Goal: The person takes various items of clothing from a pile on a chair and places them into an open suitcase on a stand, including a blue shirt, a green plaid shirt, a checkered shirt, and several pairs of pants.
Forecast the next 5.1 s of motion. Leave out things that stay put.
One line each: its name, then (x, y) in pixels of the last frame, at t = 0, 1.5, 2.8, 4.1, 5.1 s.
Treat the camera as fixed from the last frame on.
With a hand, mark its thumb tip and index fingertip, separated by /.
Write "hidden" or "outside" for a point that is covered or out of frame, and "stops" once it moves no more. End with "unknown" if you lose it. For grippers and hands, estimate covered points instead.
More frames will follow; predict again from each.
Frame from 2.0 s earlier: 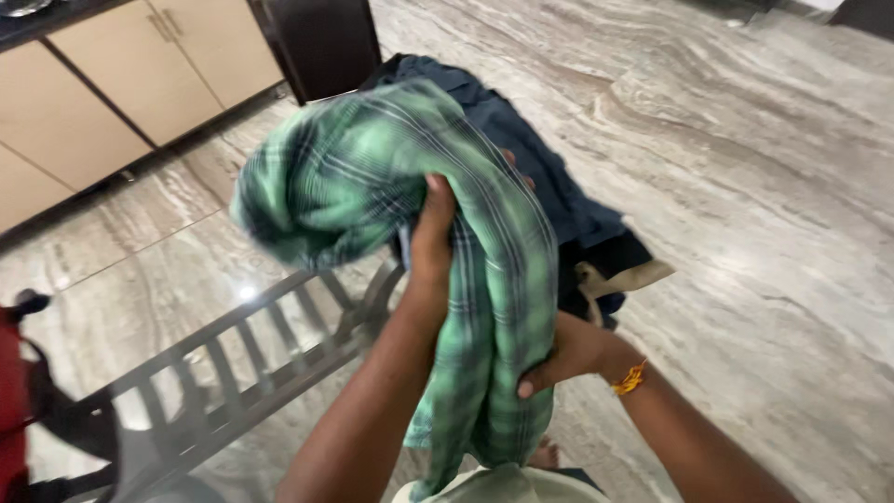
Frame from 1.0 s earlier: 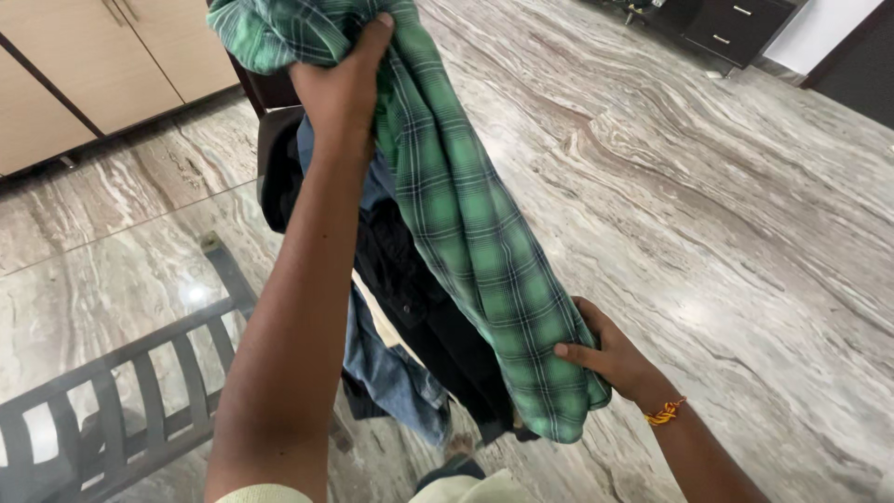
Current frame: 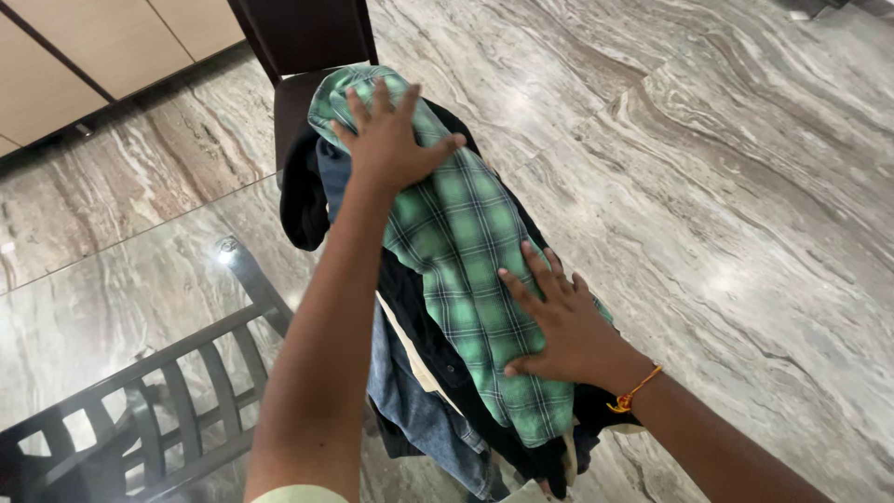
green plaid shirt: (461, 245) (441, 243) (441, 243) (441, 243) hidden
left hand: (459, 142)/(413, 90) (463, 277)/(429, 243) outside outside outside
right hand: (506, 375)/(498, 268) (511, 324)/(509, 259) outside outside outside

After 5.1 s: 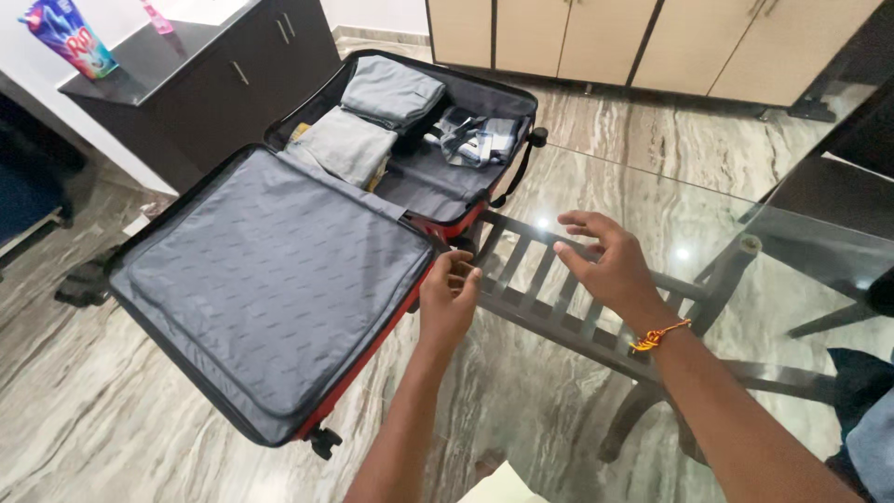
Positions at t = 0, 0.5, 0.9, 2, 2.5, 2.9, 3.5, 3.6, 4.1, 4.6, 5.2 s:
blue and white checkered shirt: (472, 138) (472, 138) (472, 138) (472, 138) (472, 138) (473, 125) (485, 41) (497, 24) (581, 31) (658, 185) (681, 286)
left hand: (478, 269)/(471, 256) (481, 254)/(477, 242) (486, 266)/(479, 251) (448, 159)/(447, 170) (465, 159)/(457, 166) (462, 129)/(464, 133) outside outside outside (468, 127)/(460, 104) (525, 165)/(501, 141)
right hand: (558, 247)/(560, 220) (568, 240)/(574, 216) (551, 236)/(554, 218) (514, 174)/(517, 166) (543, 211)/(550, 203) (539, 213)/(545, 208) (528, 176)/(557, 142) (519, 168)/(567, 118) (667, 98)/(657, 98) outside outside

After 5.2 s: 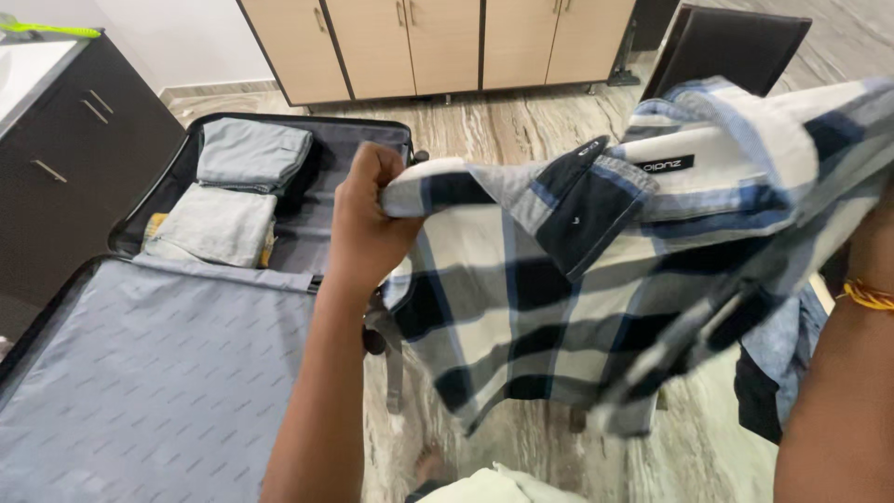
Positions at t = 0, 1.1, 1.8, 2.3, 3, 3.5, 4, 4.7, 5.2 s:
blue and white checkered shirt: (601, 265) (572, 283) (643, 324) (782, 294) (849, 300) (786, 364) (791, 353) (749, 303) (749, 303)
left hand: (426, 197)/(395, 181) (593, 278)/(592, 237) (676, 255)/(660, 209) (857, 170)/(835, 140) (832, 178)/(832, 171) (781, 324)/(760, 277) (784, 323)/(754, 276) (660, 309)/(665, 300) (497, 332)/(500, 323)
right hand: (877, 89)/(848, 101) (609, 381)/(600, 284) (588, 457)/(587, 392) (725, 479)/(702, 420) (885, 479)/outside outside/(863, 462) (862, 496)/(873, 463) (769, 374)/(768, 349) (600, 341)/(597, 320)

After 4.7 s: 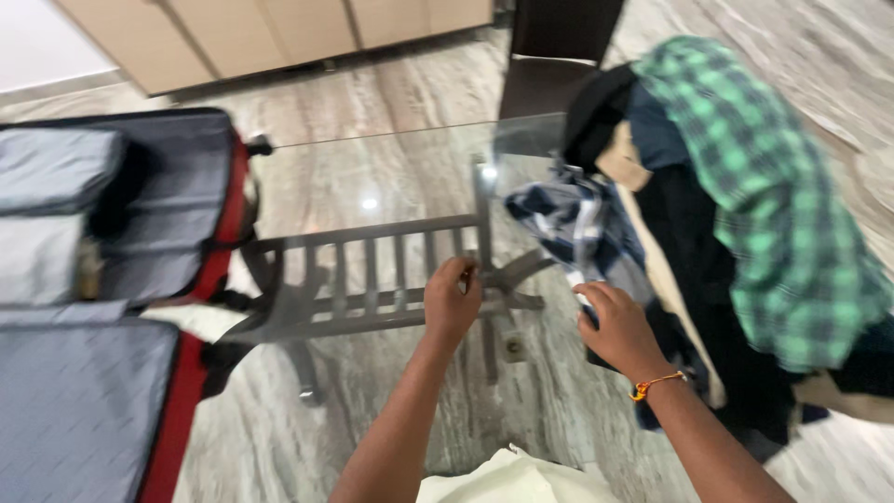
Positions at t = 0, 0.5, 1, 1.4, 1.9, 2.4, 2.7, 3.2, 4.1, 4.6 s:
grey jeans: (35, 260) (35, 260) (35, 260) (35, 260) (35, 260) (35, 260) (35, 260) (35, 260) outside outside
left hand: (472, 273)/(475, 263) (281, 340)/(282, 330) (155, 380)/(130, 357) (154, 385)/(145, 373) (176, 389)/(171, 379) (113, 351)/(112, 342) (43, 338)/(36, 323) (5, 305)/(13, 299) outside outside
right hand: (580, 316)/(578, 292) (412, 320)/(412, 297) (289, 306)/(297, 289) (269, 307)/(272, 283) (262, 280)/(268, 275) (182, 272)/(189, 264) (35, 277)/(30, 259) (7, 283)/(5, 272) (118, 283)/(122, 276) (118, 274)/(149, 214)

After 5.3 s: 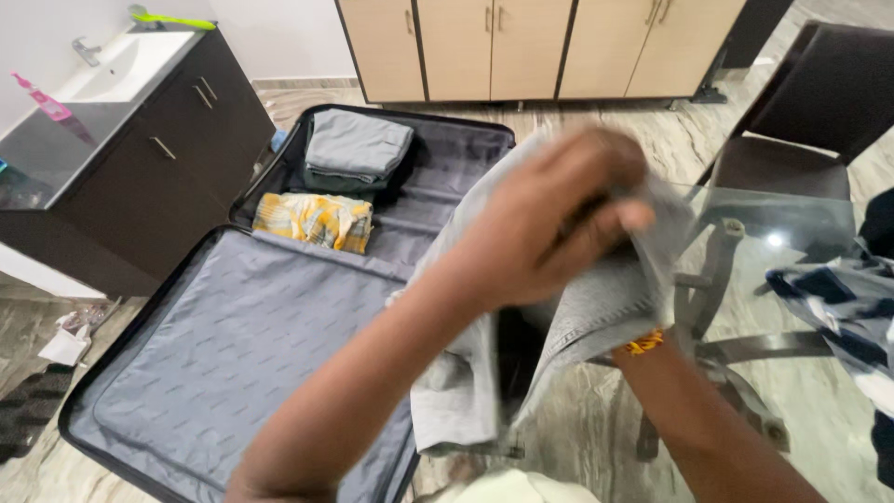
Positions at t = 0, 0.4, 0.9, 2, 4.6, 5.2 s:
grey jeans: (545, 314) (595, 345) (649, 459) (668, 361) outside outside
left hand: (640, 211)/(632, 190) (462, 264)/(479, 267) (499, 329)/(517, 325) (548, 279)/(604, 257) (868, 379)/(879, 352) outside
right hand: (594, 208)/(567, 197) (733, 230)/(696, 289) (839, 347)/(773, 472) (775, 353)/(812, 336) unknown

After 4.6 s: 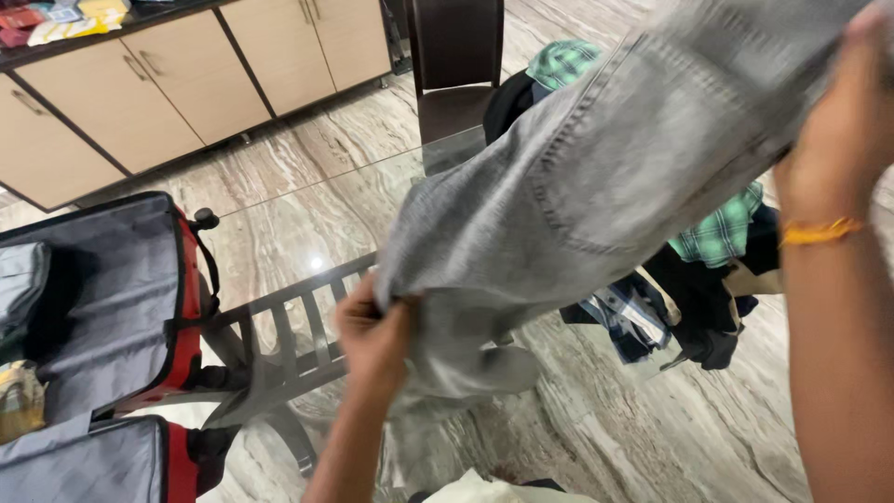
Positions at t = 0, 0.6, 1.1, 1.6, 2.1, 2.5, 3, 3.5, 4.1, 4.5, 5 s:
grey jeans: (559, 210) (479, 327) (533, 283) (637, 187) (655, 140) (645, 129) (623, 167) (610, 178) stops
left hand: (414, 299)/(410, 276) (432, 302)/(427, 269) (523, 230)/(508, 150) (639, 174)/(584, 72) (576, 274)/(560, 236) (545, 183)/(526, 167) (618, 228)/(572, 182) (590, 269)/(561, 238) (525, 261)/(512, 253) (451, 279)/(448, 276) (326, 348)/(328, 342)

